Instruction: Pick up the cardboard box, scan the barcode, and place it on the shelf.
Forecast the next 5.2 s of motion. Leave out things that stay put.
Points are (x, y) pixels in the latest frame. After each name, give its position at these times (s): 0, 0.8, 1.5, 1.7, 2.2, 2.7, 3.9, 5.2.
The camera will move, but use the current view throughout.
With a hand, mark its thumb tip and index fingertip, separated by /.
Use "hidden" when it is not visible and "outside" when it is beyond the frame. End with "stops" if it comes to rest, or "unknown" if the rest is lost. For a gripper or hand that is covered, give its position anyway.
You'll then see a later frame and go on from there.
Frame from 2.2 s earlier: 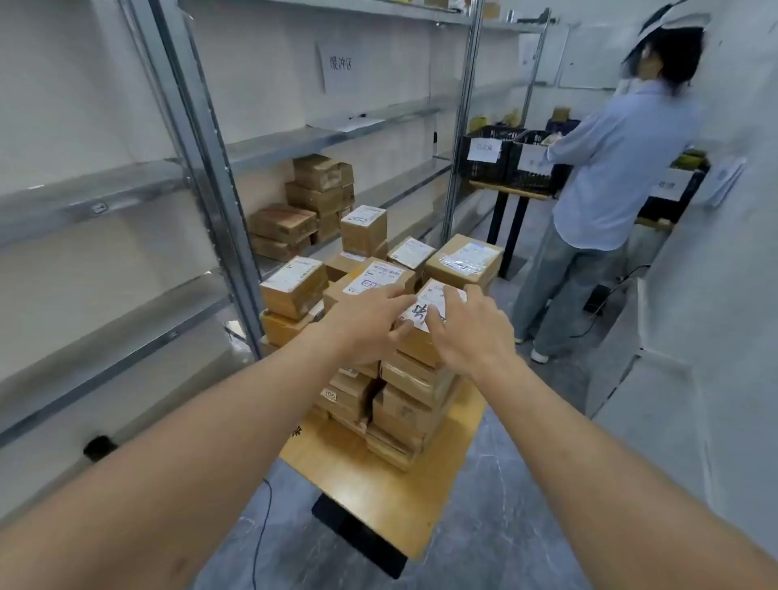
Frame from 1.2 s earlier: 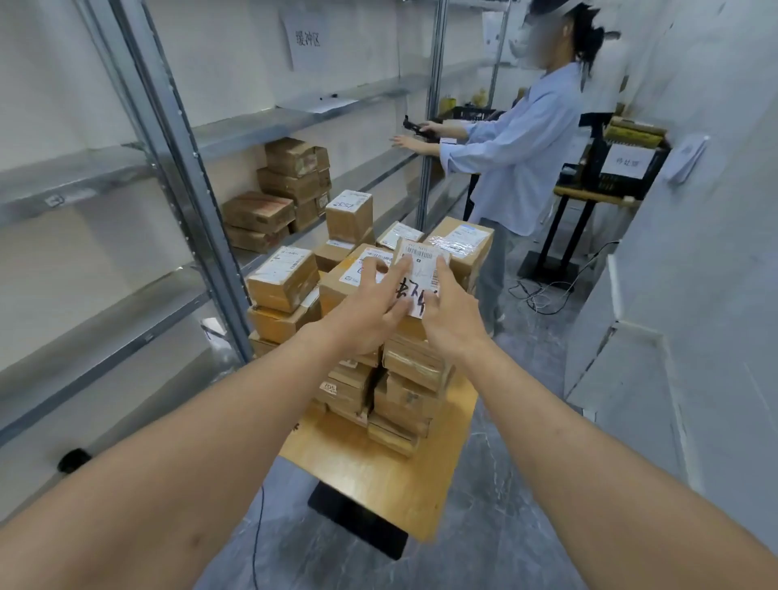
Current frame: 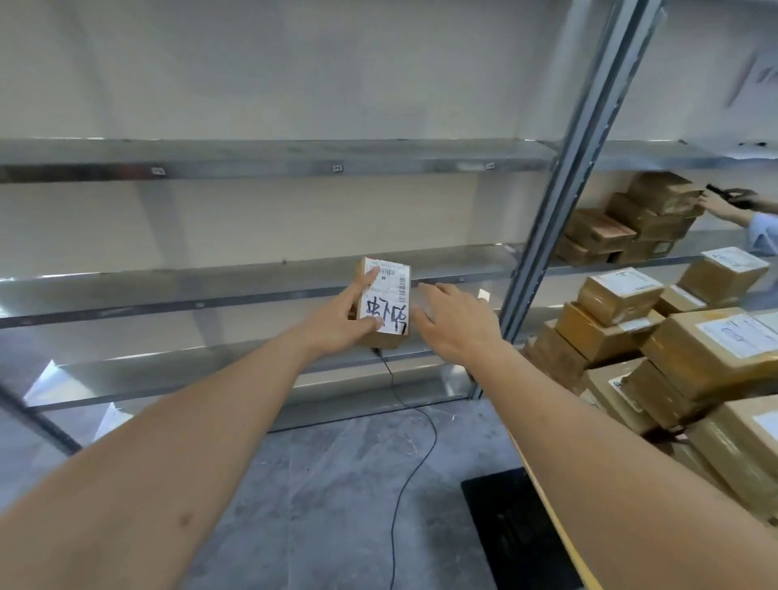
small cardboard box with handwritten label: (383, 300) (320, 306) (344, 331) (344, 333) (347, 329) (342, 328) (335, 333) (259, 252)
black corded barcode scanner: (371, 329) (371, 329) (371, 329) (371, 329) (371, 329) (367, 329) (359, 324) (294, 231)
left hand: (380, 320)/(378, 268) (318, 322)/(312, 287) (343, 341)/(337, 318) (343, 343)/(337, 322) (346, 338)/(341, 317) (342, 337)/(337, 316) (334, 350)/(323, 321) (269, 275)/(239, 231)
right hand: (417, 302)/(421, 283) (348, 304)/(359, 308) (361, 321)/(368, 322) (362, 327)/(368, 325) (366, 326)/(371, 318) (365, 326)/(373, 321) (355, 323)/(365, 318) (292, 225)/(306, 222)

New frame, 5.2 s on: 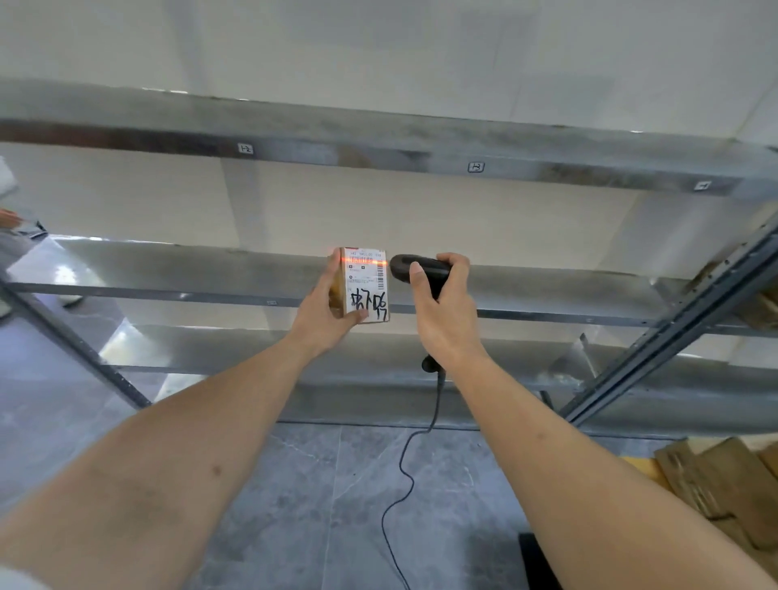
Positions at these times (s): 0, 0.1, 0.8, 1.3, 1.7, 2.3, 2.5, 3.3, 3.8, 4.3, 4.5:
small cardboard box with handwritten label: (361, 285) (354, 281) (240, 262) (119, 260) (89, 260) (62, 250) (56, 248) (48, 240) stops
black corded barcode scanner: (421, 273) (418, 268) (282, 248) (140, 243) (104, 232) (73, 231) (63, 229) (61, 229) (67, 220) (109, 213) (143, 227)
left hand: (368, 313)/(337, 248) (361, 311)/(329, 247) (235, 282)/(204, 228) (98, 270)/(82, 228) (70, 268)/(57, 235) (42, 254)/(31, 229) (35, 249)/(29, 225) (47, 248)/(47, 225) (56, 239)/(67, 221) (103, 236)/(123, 227) (140, 249)/(159, 240)
right hand: (420, 266)/(437, 258) (418, 261)/(434, 255) (275, 243)/(298, 228) (134, 238)/(161, 226) (97, 228)/(122, 220) (65, 227)/(88, 224) (54, 225)/(81, 222) (54, 225)/(78, 223) (60, 216)/(87, 215) (99, 208)/(134, 211) (132, 220)/(166, 227)

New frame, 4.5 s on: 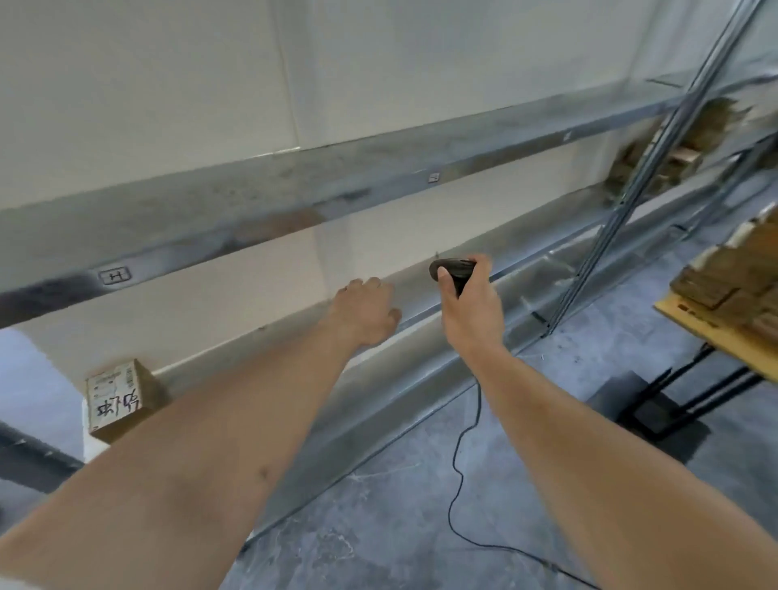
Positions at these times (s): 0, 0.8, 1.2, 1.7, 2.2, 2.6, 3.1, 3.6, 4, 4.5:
black corded barcode scanner: (452, 271) outside outside outside outside outside outside outside outside outside
left hand: (396, 308)/(383, 297) outside/(767, 262) outside outside outside outside outside outside outside outside
right hand: (446, 269)/(467, 263) outside outside outside outside outside outside outside outside outside

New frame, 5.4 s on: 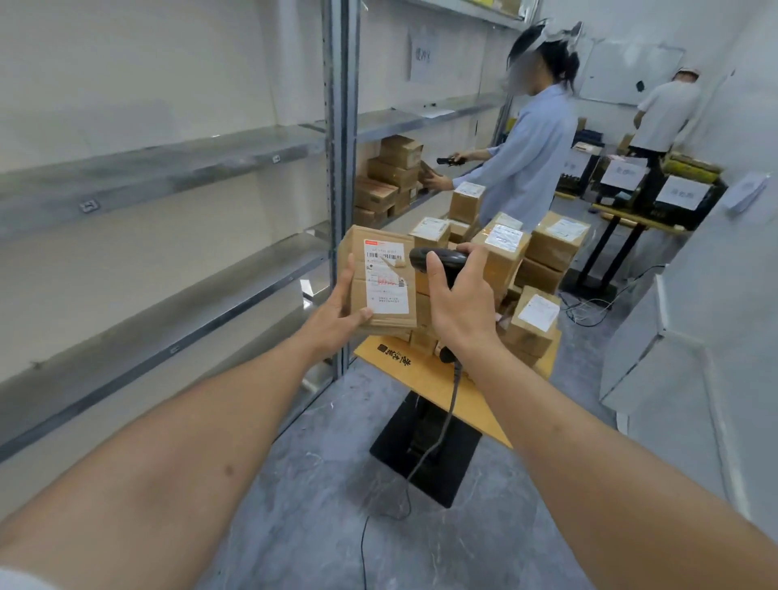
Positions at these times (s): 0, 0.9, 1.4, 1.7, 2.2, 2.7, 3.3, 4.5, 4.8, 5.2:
black corded barcode scanner: (438, 262) outside outside outside outside outside outside outside outside (153, 368)
larger cardboard box with red-marked label: (381, 280) outside outside outside outside outside outside outside outside hidden
left hand: (374, 312)/(352, 253) outside outside outside outside outside outside outside outside (123, 392)/(134, 360)
right hand: (435, 252)/(455, 247) outside/(8, 356) outside outside outside outside outside outside outside (129, 370)/(186, 347)

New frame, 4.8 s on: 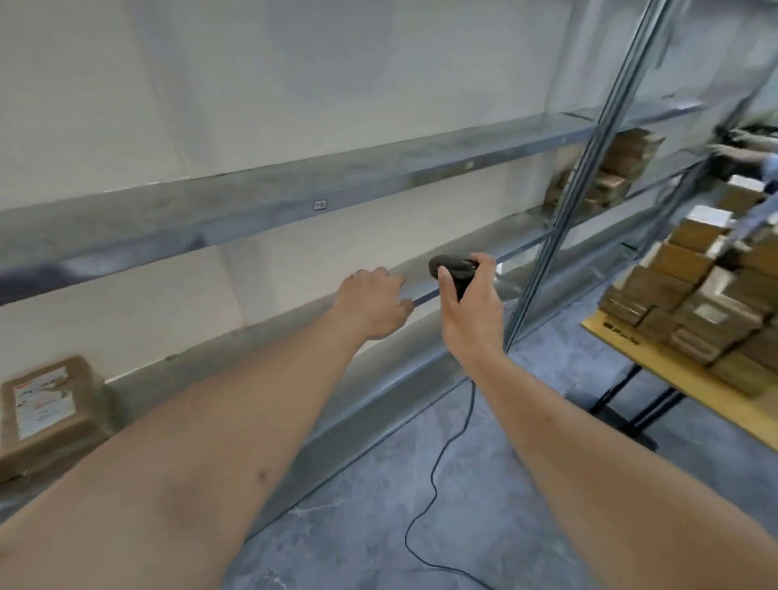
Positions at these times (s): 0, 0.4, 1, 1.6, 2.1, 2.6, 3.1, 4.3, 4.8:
black corded barcode scanner: (453, 269) (673, 259) outside outside outside outside outside outside (648, 225)
narrow cardboard box with white label: hidden outside outside outside outside outside outside outside (599, 230)
left hand: (409, 298)/(397, 285) (607, 278)/(587, 264) outside outside outside outside outside outside/(769, 181) (607, 269)/(563, 229)
right hand: (448, 268)/(468, 260) (669, 256)/(693, 250) outside outside outside outside outside outside (650, 224)/(655, 216)

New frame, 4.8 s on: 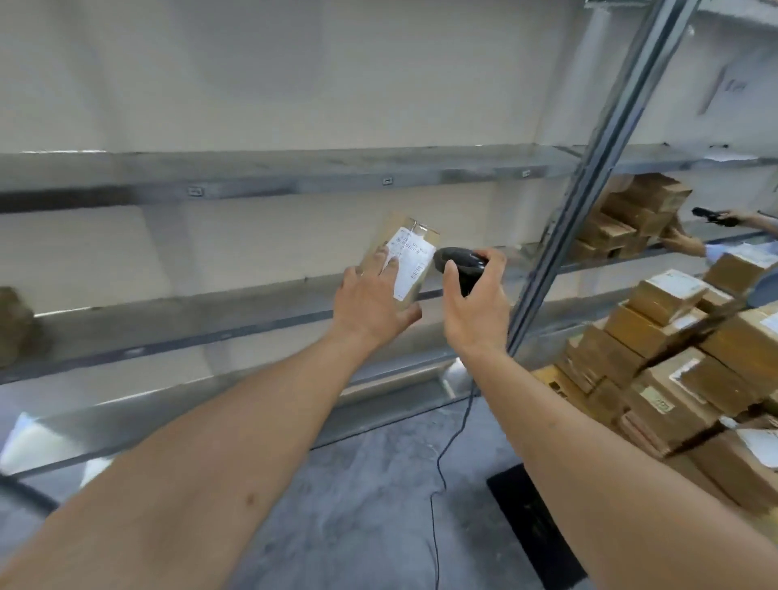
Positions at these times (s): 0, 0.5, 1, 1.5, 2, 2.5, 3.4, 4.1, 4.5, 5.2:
black corded barcode scanner: (459, 263) (264, 270) (161, 266) (87, 282) (64, 292) (75, 296) (128, 251) (319, 297) (614, 398) outside
narrow cardboard box with white label: (402, 258) (209, 282) (113, 298) (50, 307) (33, 311) (32, 314) (41, 320) (41, 320) hidden hidden
left hand: (422, 304)/(392, 254) (239, 316)/(201, 288) (143, 312)/(104, 301) (77, 317)/(43, 306) (53, 323)/(29, 311) (52, 329)/(39, 314) (98, 272)/(104, 263) (291, 307)/(301, 292) (547, 381)/(548, 348) outside/(771, 449)
right hand: (455, 262)/(476, 255) (259, 271)/(279, 259) (156, 266)/(172, 255) (78, 283)/(101, 272) (54, 292)/(79, 284) (65, 295)/(89, 288) (116, 250)/(147, 243) (307, 291)/(346, 291) (608, 390)/(658, 399) outside

